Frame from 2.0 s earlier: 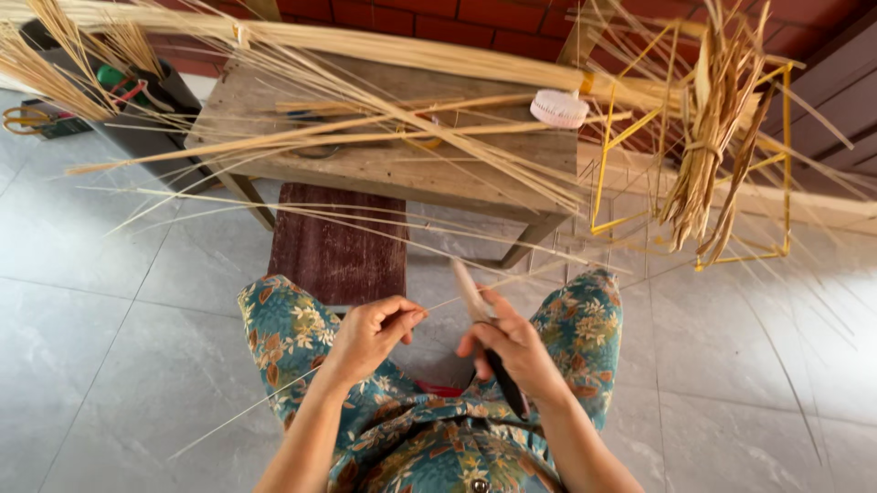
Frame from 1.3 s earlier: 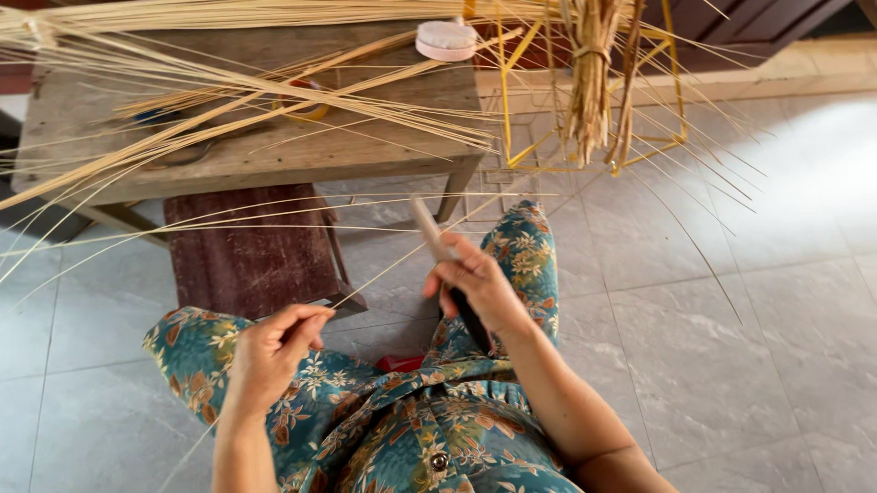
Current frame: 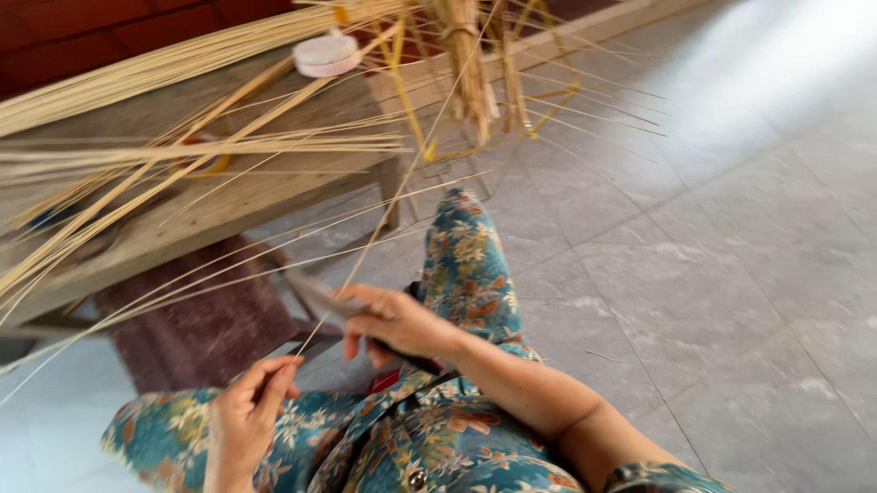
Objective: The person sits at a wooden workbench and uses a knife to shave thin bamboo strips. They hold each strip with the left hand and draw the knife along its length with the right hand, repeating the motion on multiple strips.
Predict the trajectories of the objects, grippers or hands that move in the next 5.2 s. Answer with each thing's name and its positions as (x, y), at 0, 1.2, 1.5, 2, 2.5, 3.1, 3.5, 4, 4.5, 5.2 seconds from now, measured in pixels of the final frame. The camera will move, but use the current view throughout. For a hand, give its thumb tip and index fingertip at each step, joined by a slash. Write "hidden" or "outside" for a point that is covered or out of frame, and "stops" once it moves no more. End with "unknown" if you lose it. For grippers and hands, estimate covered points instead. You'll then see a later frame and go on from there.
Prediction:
black-handled knife: (359, 318) (354, 322) (408, 246) (370, 294) (374, 292) (408, 246) (389, 280) (375, 303) (408, 250) (385, 286)
thin bamboo strip: (337, 296) (310, 322) (289, 328) (325, 299) (322, 300) (317, 301) (326, 294) (331, 290) (324, 293) (341, 274)
left hand: (287, 370)/(295, 358) (288, 350)/(296, 344) (265, 353)/(276, 349) (295, 342)/(302, 336) (292, 345)/(299, 341) (276, 351)/(283, 346) (280, 349)/(287, 345) (286, 346)/(292, 340) (278, 350)/(283, 343) (291, 337)/(297, 331)
right hand: (350, 321)/(330, 292) (339, 317)/(319, 299) (394, 235)/(378, 210) (352, 290)/(332, 270) (354, 285)/(337, 269) (393, 233)/(379, 212) (371, 272)/(356, 258) (360, 294)/(344, 277) (396, 241)/(379, 220) (370, 281)/(353, 258)

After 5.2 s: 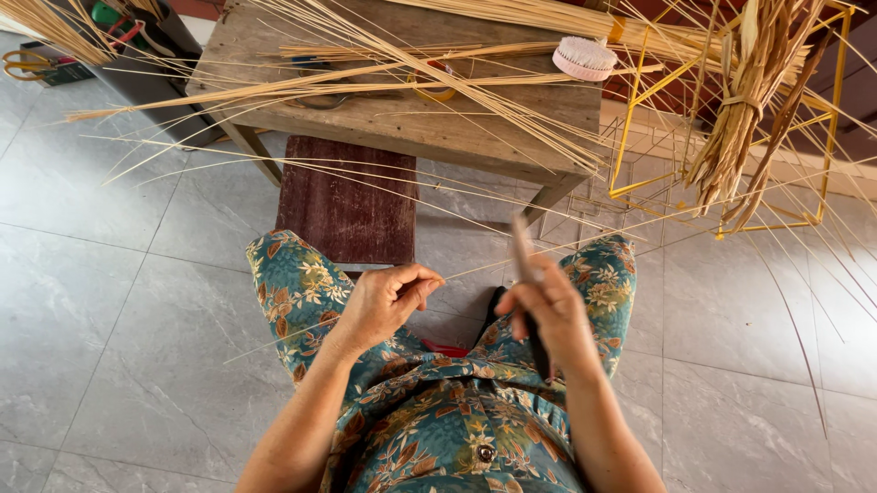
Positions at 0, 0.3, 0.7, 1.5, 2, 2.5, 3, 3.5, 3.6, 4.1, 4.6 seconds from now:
black-handled knife: (529, 296) (508, 301) (519, 298) (523, 298) (566, 277) (528, 293) (542, 291) (506, 304) (536, 290) (527, 292) (545, 282)
thin bamboo strip: (502, 263) (520, 257) (531, 250) (552, 242) (542, 245) (563, 238) (567, 238) (588, 232) (589, 229) stops
right hand: (521, 284)/(517, 257) (500, 289)/(493, 261) (510, 283)/(503, 260) (509, 286)/(502, 260) (560, 262)/(556, 231) (518, 279)/(511, 251) (536, 273)/(531, 245) (499, 290)/(494, 263) (527, 274)/(521, 247) (517, 277)/(509, 250) (540, 267)/(532, 243)

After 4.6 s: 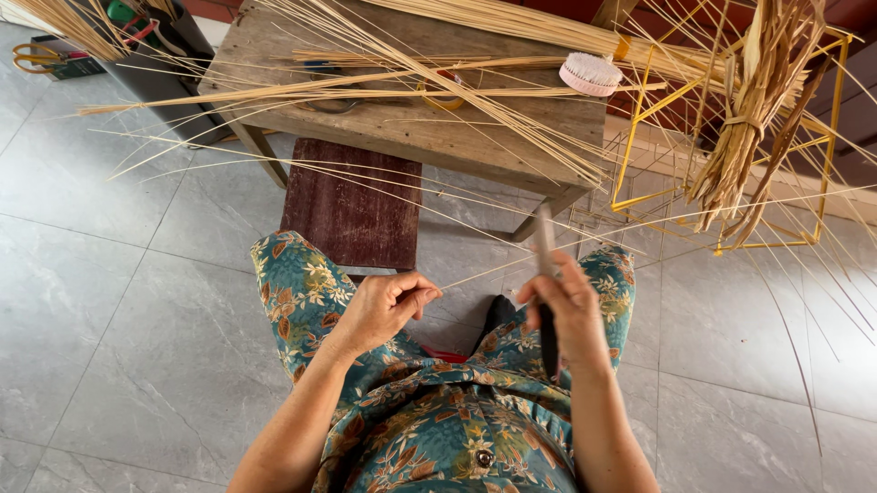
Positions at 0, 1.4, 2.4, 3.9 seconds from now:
black-handled knife: (545, 292) (500, 310) (497, 313) (544, 293)
thin bamboo strip: (586, 237) (626, 225) (627, 223) (629, 231)
right hand: (541, 276)/(534, 253) (494, 298)/(489, 270) (489, 301)/(483, 270) (536, 276)/(529, 245)

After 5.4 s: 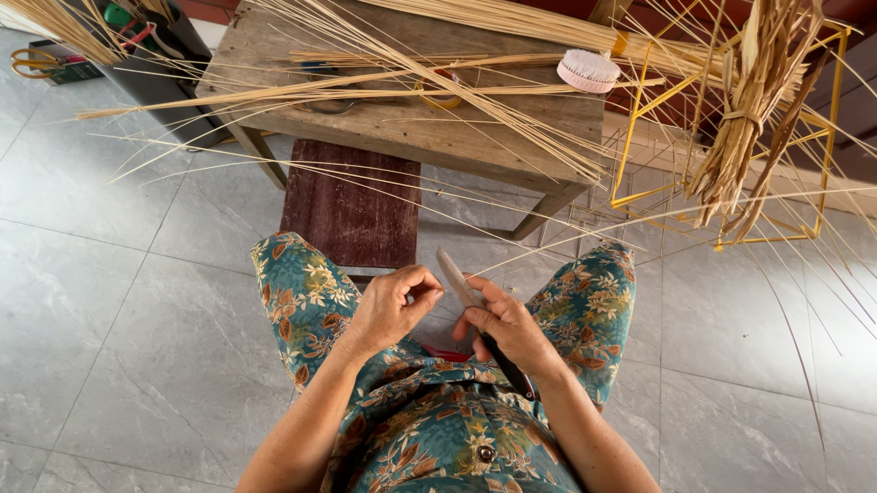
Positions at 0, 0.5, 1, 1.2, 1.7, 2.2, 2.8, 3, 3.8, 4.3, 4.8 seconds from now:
black-handled knife: (482, 323) (495, 315) (526, 297) (485, 317) (487, 305) (530, 290) (484, 308) (527, 293) (494, 310) (506, 307) (544, 294)
thin bamboo strip: (655, 216) (660, 206) (641, 219) (648, 218) (642, 218) (589, 235) (573, 222) (529, 251) (458, 281) (461, 275) (452, 275)
left hand: (440, 292)/(434, 297) (438, 296)/(437, 295) (418, 290)/(417, 290) (426, 293)/(423, 292) (426, 290)/(429, 276) (396, 278)/(406, 280) (432, 286)/(441, 284) (396, 276)/(405, 278) (436, 290)/(443, 290) (419, 289)/(425, 288) (403, 296)/(412, 291)
right hand: (470, 308)/(460, 280) (483, 300)/(475, 269) (515, 282)/(513, 250) (477, 302)/(469, 269) (479, 296)/(472, 268) (524, 273)/(519, 244) (476, 297)/(471, 266) (520, 276)/(518, 247) (486, 300)/(480, 268) (499, 297)/(496, 260) (539, 279)/(538, 248)

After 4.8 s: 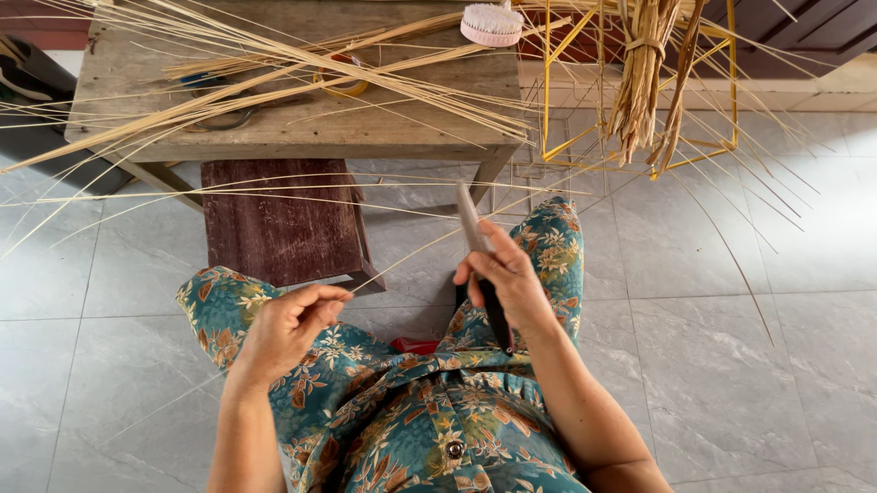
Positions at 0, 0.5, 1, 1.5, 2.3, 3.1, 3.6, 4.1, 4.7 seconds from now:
black-handled knife: (484, 267) (485, 266) (467, 280) (481, 268) (462, 285) (526, 246) (467, 275) (485, 258) (490, 222)
thin bamboo strip: (384, 271) (381, 274) (376, 278) (366, 284) (366, 279) (353, 262) (404, 260) (298, 245) hidden
left hand: (337, 306)/(346, 298) (343, 298)/(353, 295) (336, 302)/(343, 300) (325, 308)/(335, 310) (336, 303)/(346, 303) (285, 302)/(294, 295) (333, 300)/(339, 295) (266, 263)/(255, 252) (330, 278)/(330, 271)
right hand: (474, 253)/(467, 221) (478, 253)/(471, 222) (458, 273)/(451, 233) (472, 253)/(462, 225) (452, 282)/(444, 241) (524, 225)/(520, 192) (455, 262)/(445, 240) (480, 236)/(474, 211) (485, 198)/(482, 183)

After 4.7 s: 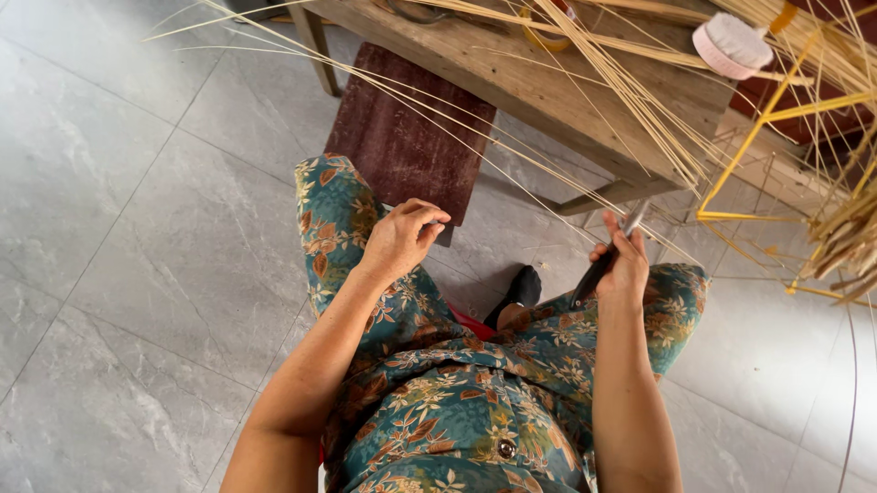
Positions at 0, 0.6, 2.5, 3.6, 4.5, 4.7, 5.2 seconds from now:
black-handled knife: (610, 252) (603, 250) (626, 233) (615, 200) (601, 198) (602, 196) (611, 198)
left hand: (441, 226)/(444, 219) (442, 233)/(446, 225) (829, 417)/outside outside outside outside unknown
right hand: (620, 226)/(625, 210) (607, 223)/(597, 208) (624, 212)/(616, 199) (610, 181)/(599, 169) (598, 180)/(585, 171) (598, 178)/(586, 169) (607, 178)/(594, 167)

